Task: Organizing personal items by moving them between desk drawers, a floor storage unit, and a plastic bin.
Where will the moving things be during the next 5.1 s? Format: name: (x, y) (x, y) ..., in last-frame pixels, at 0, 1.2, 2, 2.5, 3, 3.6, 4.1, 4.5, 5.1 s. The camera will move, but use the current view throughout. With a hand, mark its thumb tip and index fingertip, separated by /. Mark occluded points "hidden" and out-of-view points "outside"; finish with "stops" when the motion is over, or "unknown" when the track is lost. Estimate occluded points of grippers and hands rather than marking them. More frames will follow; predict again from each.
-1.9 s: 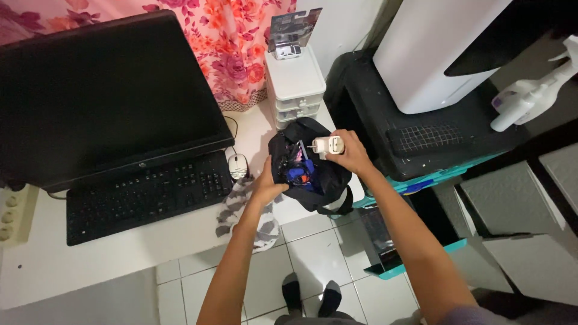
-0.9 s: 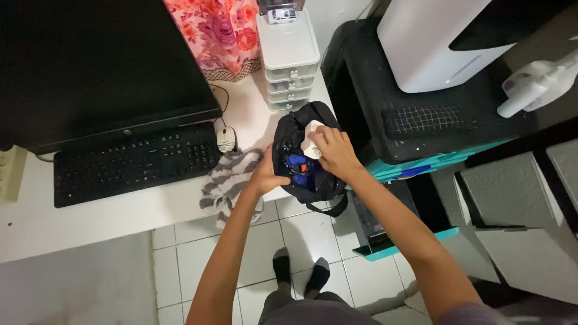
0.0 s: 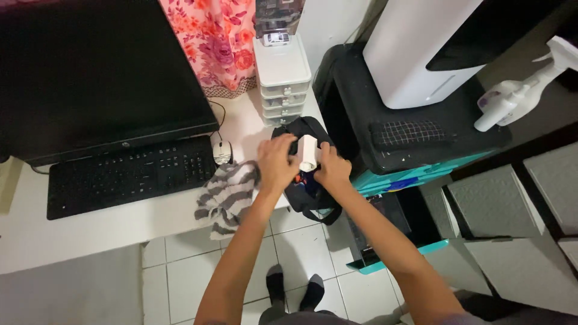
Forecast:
white multi-socket plug adapter: (307, 153) (295, 146) (311, 153) (315, 158) (317, 162) (302, 154) (316, 130) (365, 140) (426, 224)
black zippered bag: (308, 172) (312, 168) (306, 163) (306, 162) (310, 164) (311, 165) (312, 166) (304, 159) (304, 159)
left hand: (294, 159)/(295, 139) (298, 162)/(289, 134) (317, 166)/(319, 148) (321, 174)/(322, 169) (279, 164)/(268, 149) (277, 141)/(273, 147) (288, 124)/(282, 124) (363, 130)/(365, 135) (425, 208)/(406, 203)
right hand: (323, 171)/(324, 147) (335, 156)/(336, 152) (327, 155)/(329, 155) (325, 159)/(332, 152) (315, 169)/(324, 141) (312, 165)/(298, 134) (319, 135)/(316, 115) (377, 150)/(375, 122) (443, 218)/(439, 220)

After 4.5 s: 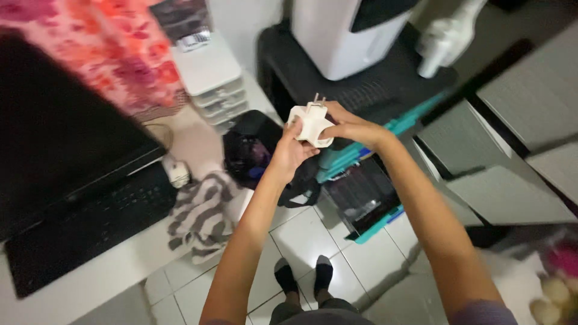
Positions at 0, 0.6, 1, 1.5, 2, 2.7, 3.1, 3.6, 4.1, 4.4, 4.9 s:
white multi-socket plug adapter: (312, 125) (400, 185) (395, 185) (391, 186) (389, 186) (393, 186) stops
black zippered bag: (264, 155) (264, 155) (264, 155) (264, 155) (264, 155) (264, 155) (264, 155) (264, 155) (272, 158) (275, 155) (278, 157)
left hand: (300, 118)/(308, 122) (393, 171)/(377, 170) (381, 180)/(370, 182) (379, 180)/(376, 181) (380, 184)/(378, 183) (385, 183)/(377, 182) (383, 183)/(376, 177) (323, 170)/(324, 161) (233, 170)/(226, 165) (234, 164)/(226, 161) (221, 136)/(222, 137)
right hand: (317, 136)/(310, 107) (413, 176)/(411, 178) (399, 183)/(411, 181) (389, 179)/(404, 181) (387, 182)/(402, 179) (394, 186)/(403, 178) (387, 181)/(386, 173) (330, 163)/(328, 161) (253, 163)/(244, 150) (235, 158)/(241, 155) (244, 150)/(253, 153)

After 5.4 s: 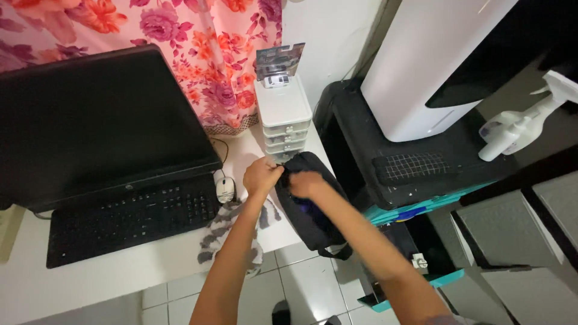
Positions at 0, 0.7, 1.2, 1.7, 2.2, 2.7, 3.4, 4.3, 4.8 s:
black zippered bag: (313, 204) (317, 210) (320, 208) (318, 208) (317, 209) (315, 209) (316, 209) (303, 192) (304, 199)
left hand: (283, 170)/(276, 169) (278, 169)/(274, 167) (282, 164)/(285, 156) (288, 167)/(287, 159) (282, 172)/(281, 167) (281, 170)/(282, 164) (280, 170)/(276, 166) (292, 193)/(296, 190) (286, 198)/(290, 199)
right hand: (293, 187)/(293, 182) (286, 160)/(284, 157) (288, 154)/(288, 153) (285, 155)/(287, 155) (286, 163)/(283, 159) (288, 159)/(288, 159) (287, 165)/(288, 167) (321, 198)/(321, 198) (336, 203)/(336, 200)

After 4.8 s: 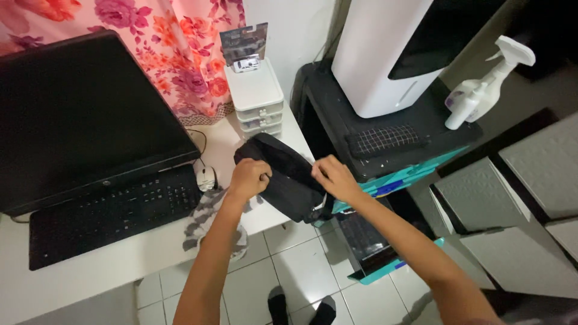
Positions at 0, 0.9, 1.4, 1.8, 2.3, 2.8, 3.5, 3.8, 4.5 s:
left hand: (266, 176)/(269, 177) (245, 147)/(242, 144) (247, 149)/(242, 146) (246, 149)/(241, 144) (247, 146)/(245, 143) (246, 149)/(241, 149) (247, 150)/(251, 146) (246, 150)/(248, 146) (256, 160)/(259, 153)
right hand: (312, 175)/(312, 173) (246, 137)/(247, 139) (247, 137)/(251, 137) (256, 141)/(250, 141) (254, 144)/(247, 137) (250, 143)/(251, 141) (246, 143)/(244, 141) (254, 148)/(253, 147) (285, 168)/(288, 170)

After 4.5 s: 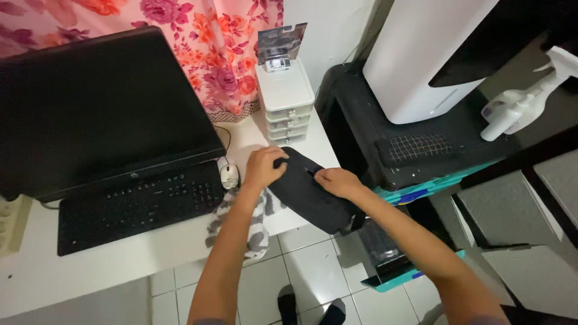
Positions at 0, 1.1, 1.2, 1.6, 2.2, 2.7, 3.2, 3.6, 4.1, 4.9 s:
black zippered bag: (312, 191) (315, 202) (313, 200) (312, 198) (317, 198) (318, 193) (322, 193) (306, 193) (322, 211) (452, 281)
left hand: (284, 164)/(287, 157) (294, 167)/(295, 167) (294, 167)/(293, 168) (288, 172)/(289, 171) (290, 170)/(290, 169) (291, 170)/(291, 164) (293, 171)/(281, 157) (316, 199)/(292, 207) (322, 209)/(323, 218) (417, 233)/(414, 253)
right hand: (314, 174)/(315, 176) (301, 169)/(306, 175) (300, 171)/(304, 178) (314, 182)/(309, 173) (302, 176)/(305, 175) (331, 187)/(334, 185) (363, 194)/(365, 186) (329, 182)/(334, 179) (328, 218)/(340, 202) (457, 277)/(443, 249)

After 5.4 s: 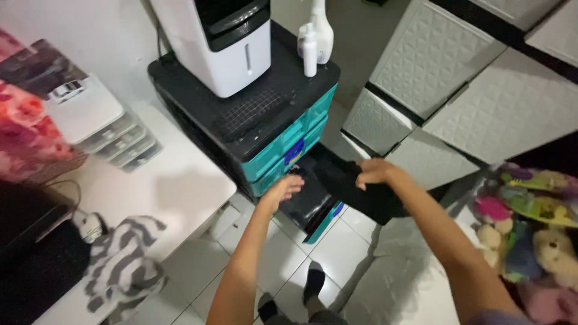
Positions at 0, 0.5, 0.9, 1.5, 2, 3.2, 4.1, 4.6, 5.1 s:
black zippered bag: (357, 188) (343, 163) (330, 152) (323, 152) (322, 157) hidden (323, 159) stops
black grid-patterned pencil case: (250, 111) (250, 111) (250, 111) (250, 111) (250, 111) (247, 113) (334, 128) (346, 163) (331, 162)
left hand: (295, 178)/(301, 178) (300, 179)/(302, 182) (309, 177)/(307, 179) (308, 171)/(306, 175) (309, 176)/(307, 177) (301, 136)/(306, 132) (306, 142)/(305, 133) (310, 165)/(308, 160) (312, 175)/(309, 172)
right hand: (358, 187)/(360, 177) (345, 173)/(347, 164) (331, 159)/(332, 153) (318, 156)/(319, 150) (327, 171)/(331, 168) (283, 104)/(273, 85) (356, 115)/(353, 116) (353, 161)/(352, 160) (336, 157)/(337, 152)

